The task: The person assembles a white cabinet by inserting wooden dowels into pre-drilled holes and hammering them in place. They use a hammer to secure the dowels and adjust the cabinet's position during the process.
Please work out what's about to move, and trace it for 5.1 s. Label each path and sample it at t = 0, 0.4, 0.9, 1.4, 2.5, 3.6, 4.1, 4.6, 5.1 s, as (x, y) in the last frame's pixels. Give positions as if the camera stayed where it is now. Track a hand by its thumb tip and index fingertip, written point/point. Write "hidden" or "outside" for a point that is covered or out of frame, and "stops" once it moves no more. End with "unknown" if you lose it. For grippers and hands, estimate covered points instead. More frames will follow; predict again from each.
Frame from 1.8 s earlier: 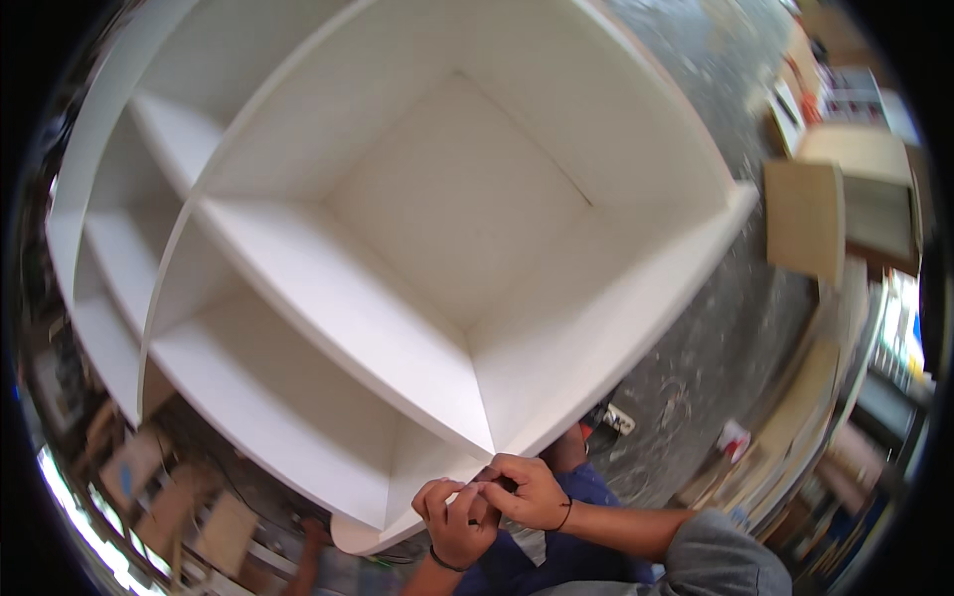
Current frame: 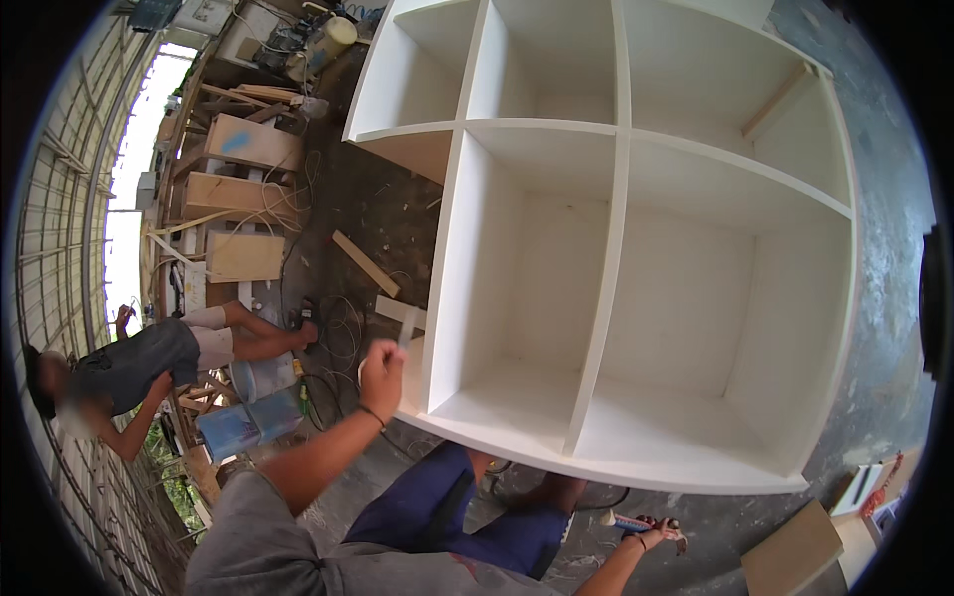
thin metal blade: (407, 329) (457, 204) (494, 127) (528, 63) (141, 471) (543, 79) (543, 79) (543, 78) (553, 76)
claw hammer with red handle: (650, 527) (777, 461) (730, 120) (718, 115) (698, 116) (722, 137) (748, 155) (742, 147) (789, 138)
left hand: (399, 351)/(395, 351) (444, 229)/(440, 229) (557, 88)/(555, 86) (518, 83)/(516, 86) (161, 503)/(168, 496) (525, 84)/(524, 83) (535, 102)/(532, 95) (529, 89)/(527, 87) (535, 83)/(532, 83)
right hand: (671, 515)/(663, 515) (756, 455)/(767, 449) (744, 125)/(747, 120) (727, 126)/(732, 120) (714, 126)/(716, 123) (734, 143)/(735, 137) (745, 154)/(753, 149) (746, 150)/(749, 142) (800, 147)/(803, 134)

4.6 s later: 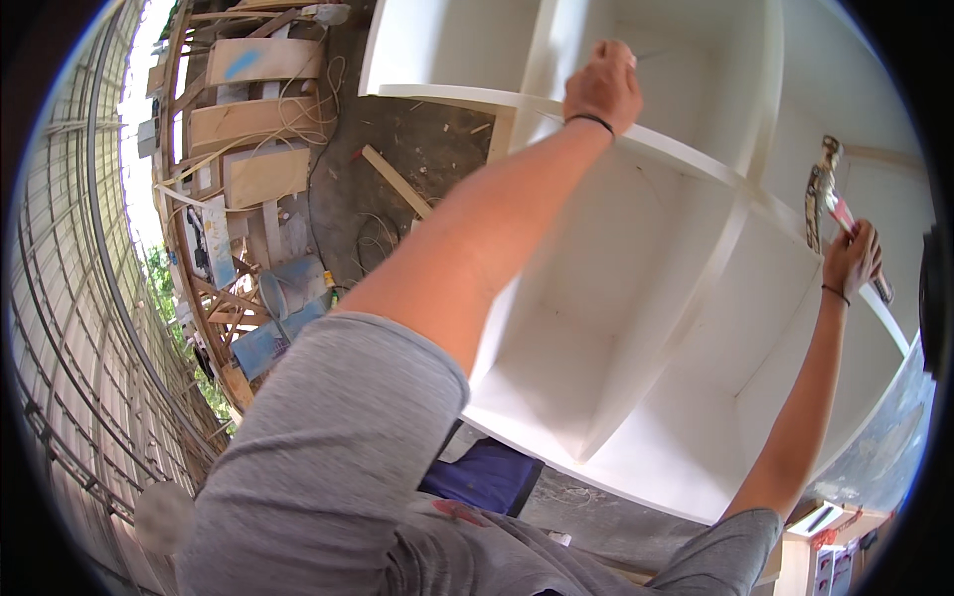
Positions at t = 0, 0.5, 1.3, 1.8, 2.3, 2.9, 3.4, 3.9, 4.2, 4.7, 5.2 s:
thin metal blade: (645, 57) (659, 58) (719, 140) hidden hidden hidden hidden hidden hidden hidden hidden
claw hammer with red handle: (842, 218) (892, 268) (643, 462) (814, 266) (787, 218) (791, 210) (790, 210) (792, 213) (792, 227) (793, 228) (802, 276)
left hand: (623, 68)/(620, 62) (634, 62)/(627, 58) (688, 130)/(688, 123) (719, 175)/(721, 174) (709, 183)/(717, 181) (706, 180)/(717, 182) (706, 177)/(717, 179) (703, 180)/(716, 182) (702, 188)/(713, 188) stops
right hand: (844, 223)/(851, 218) (895, 286)/(905, 279) (623, 436)/(615, 449) (779, 266)/(794, 263) (762, 223)/(769, 216) (763, 222)/(767, 213) (764, 222)/(766, 215) (764, 222)/(766, 216) (761, 229)/(764, 225) (762, 231)/(764, 229) (760, 273)/(766, 271)

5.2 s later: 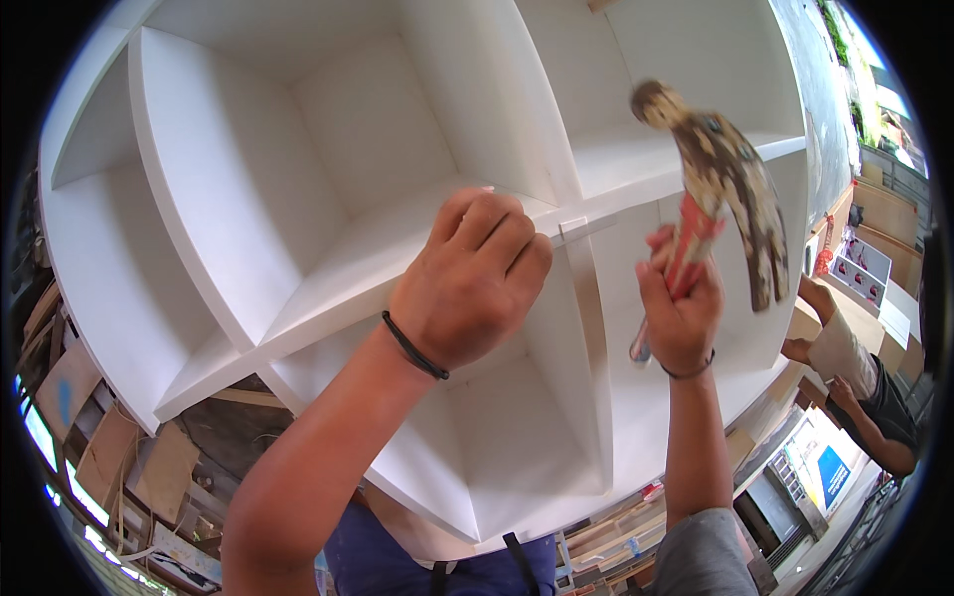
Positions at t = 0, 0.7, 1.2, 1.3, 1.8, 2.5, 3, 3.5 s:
claw hammer with red handle: (696, 234) (704, 360) (661, 327) (660, 321) (661, 326) (660, 345) (649, 322) (667, 333)
right hand: (645, 270)/(653, 267) (657, 394)/(659, 385) (631, 371)/(634, 356) (634, 363)/(635, 347) (642, 369)/(635, 360) (631, 380)/(631, 372) (631, 366)/(632, 369) (630, 365)/(632, 367)

